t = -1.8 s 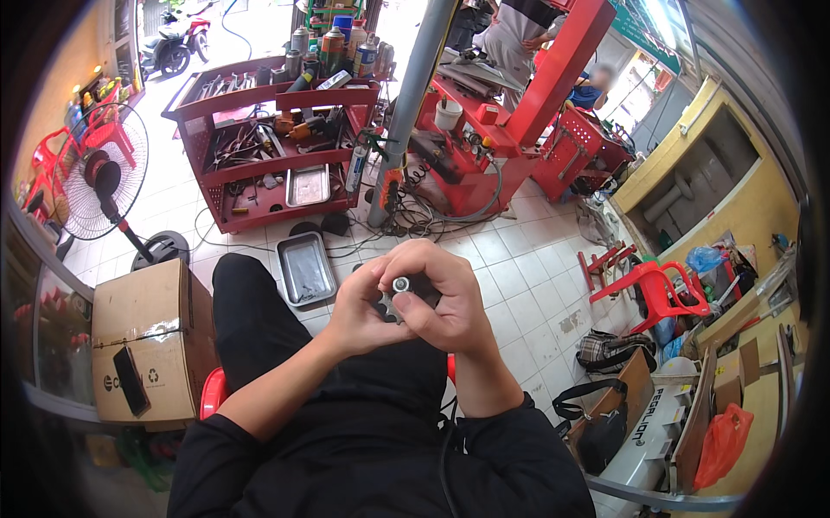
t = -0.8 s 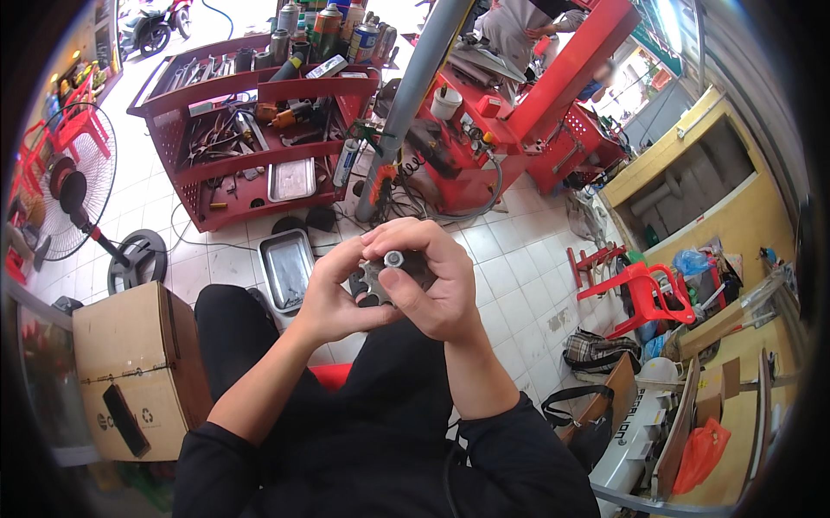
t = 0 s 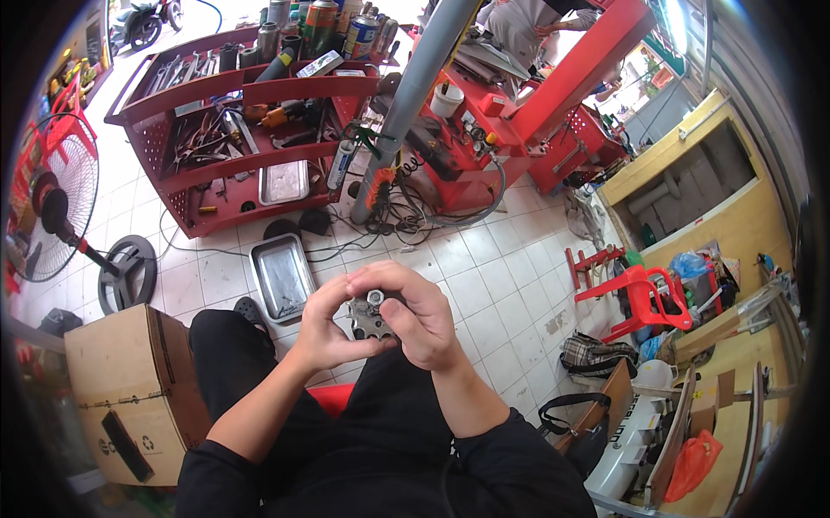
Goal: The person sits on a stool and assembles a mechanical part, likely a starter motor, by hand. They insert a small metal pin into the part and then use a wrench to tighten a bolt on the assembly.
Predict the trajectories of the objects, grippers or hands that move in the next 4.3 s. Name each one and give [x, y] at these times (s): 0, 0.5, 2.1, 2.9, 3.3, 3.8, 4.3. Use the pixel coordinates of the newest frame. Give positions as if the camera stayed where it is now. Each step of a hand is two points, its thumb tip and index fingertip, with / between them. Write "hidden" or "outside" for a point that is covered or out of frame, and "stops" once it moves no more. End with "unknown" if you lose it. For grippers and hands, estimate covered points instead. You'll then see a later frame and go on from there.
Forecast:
cylindrical metal assembly with sprocket and shaft: [371, 317] [378, 322] [316, 242] [319, 249] stops
left hand: [384, 342]/[375, 286] [388, 344]/[380, 289] [338, 277]/[321, 224] [331, 274]/[318, 240] [330, 276]/[319, 250] [331, 276]/[321, 245] [330, 277]/[321, 244]
right hand: [381, 307]/[365, 277] [378, 317]/[374, 293] [318, 231]/[307, 219] [321, 240]/[321, 225] [319, 246]/[316, 230] stops

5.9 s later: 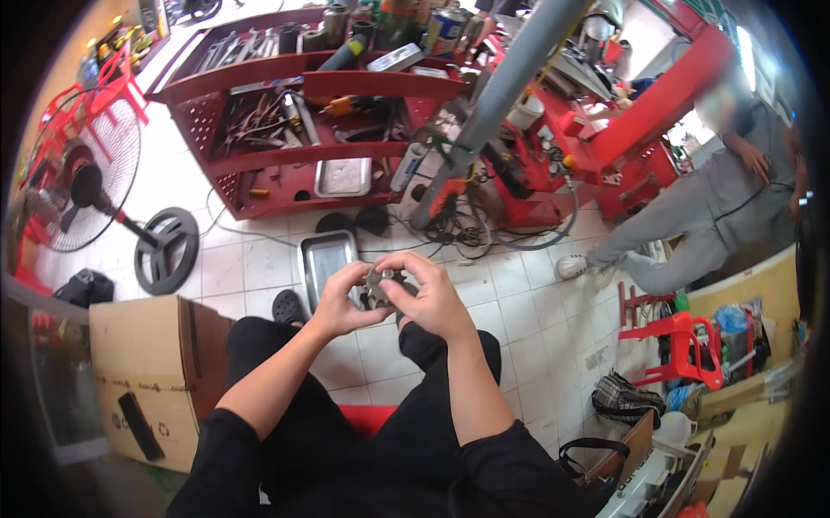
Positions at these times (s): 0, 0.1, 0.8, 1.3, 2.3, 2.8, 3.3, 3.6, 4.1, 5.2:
cylindrical metal assembly with sprocket and shaft: [379, 289] [383, 285] [399, 307] [377, 295] stops
left hand: [389, 307]/[383, 273] [392, 308]/[387, 274] [404, 335]/[398, 289] [388, 321]/[380, 279] stops
right hand: [390, 285]/[384, 269] [395, 285]/[391, 267] [408, 311]/[404, 282] [387, 294]/[383, 275] stops

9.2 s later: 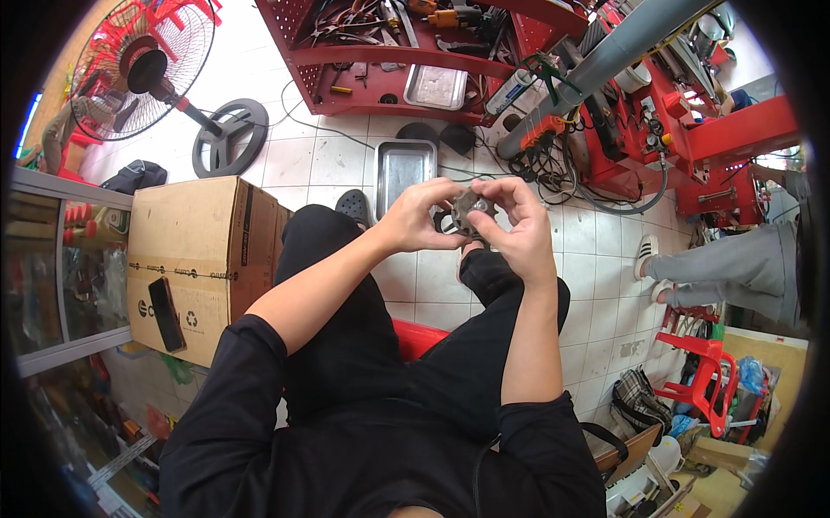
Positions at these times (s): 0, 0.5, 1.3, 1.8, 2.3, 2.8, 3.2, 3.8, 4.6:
cylindrical metal assembly with sprocket and shaft: [468, 212] [468, 212] [468, 213] [469, 215] [460, 214] [460, 209] [464, 206] [459, 232] [426, 174]
left hand: [463, 240]/[469, 193] [463, 240]/[469, 194] [462, 241]/[469, 196] [463, 239]/[471, 197] [459, 240]/[467, 199] [459, 236]/[464, 202] [457, 236]/[460, 199] [466, 224]/[469, 225] [431, 165]/[423, 166]
right hand: [476, 213]/[482, 196] [475, 215]/[483, 195] [481, 215]/[482, 194] [478, 217]/[482, 192] [476, 214]/[482, 201] [477, 208]/[481, 196] [484, 201]/[483, 190] [492, 195]/[485, 189] [442, 211]/[449, 196]

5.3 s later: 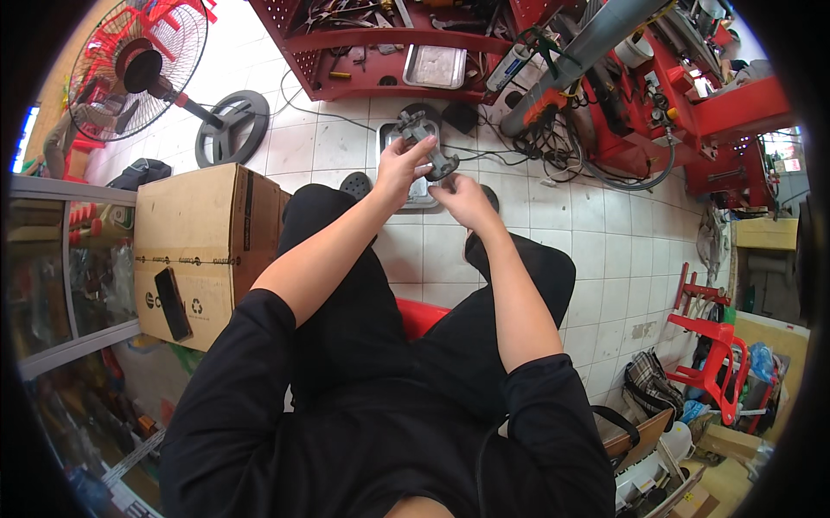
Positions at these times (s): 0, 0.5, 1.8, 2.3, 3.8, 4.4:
cylindrical metal assembly with sprocket and shaft: [427, 145] [437, 149] [490, 146] [481, 158] [439, 180] [427, 178]
left hand: [432, 138]/[424, 139] [435, 141]/[436, 142] [387, 202]/[390, 202] [402, 205]/[401, 200] [443, 166]/[454, 176] [432, 181]/[442, 182]
right hand: [432, 189]/[444, 191] [431, 179]/[435, 178] [480, 174]/[488, 167] [472, 179]/[487, 174] [422, 215]/[450, 192] [448, 198]/[441, 193]

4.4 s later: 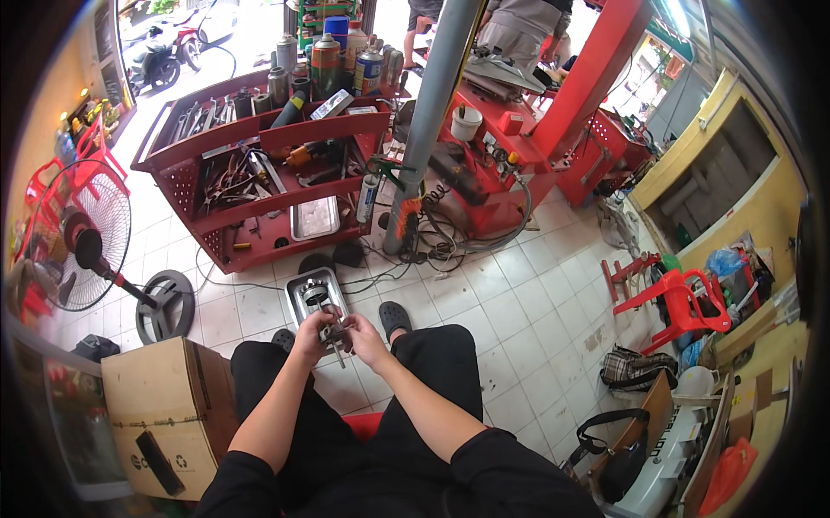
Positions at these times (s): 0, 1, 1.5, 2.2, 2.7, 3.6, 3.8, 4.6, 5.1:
cylindrical metal assembly with sprocket and shaft: [324, 315] [329, 321] [352, 296] [385, 288] [368, 322] [376, 330] stops
small silver bolt: hidden [369, 297] [381, 311] [429, 291] [388, 336] [387, 353] [386, 354] [383, 357] [379, 361]
left hand: [327, 315]/[335, 314] [332, 328]/[345, 328] [354, 295]/[371, 299] [357, 257]/[408, 275] [352, 303]/[387, 313] [367, 314]/[393, 326] [368, 315]/[395, 325] [364, 314]/[394, 329] [374, 332]/[394, 336]
right hand: [346, 324]/[340, 322] [373, 293]/[365, 293] [384, 318]/[383, 310] [429, 300]/[426, 280] [391, 337]/[386, 325] [398, 354]/[387, 342] [398, 355]/[385, 344] [388, 366]/[386, 346] [391, 368]/[383, 355]

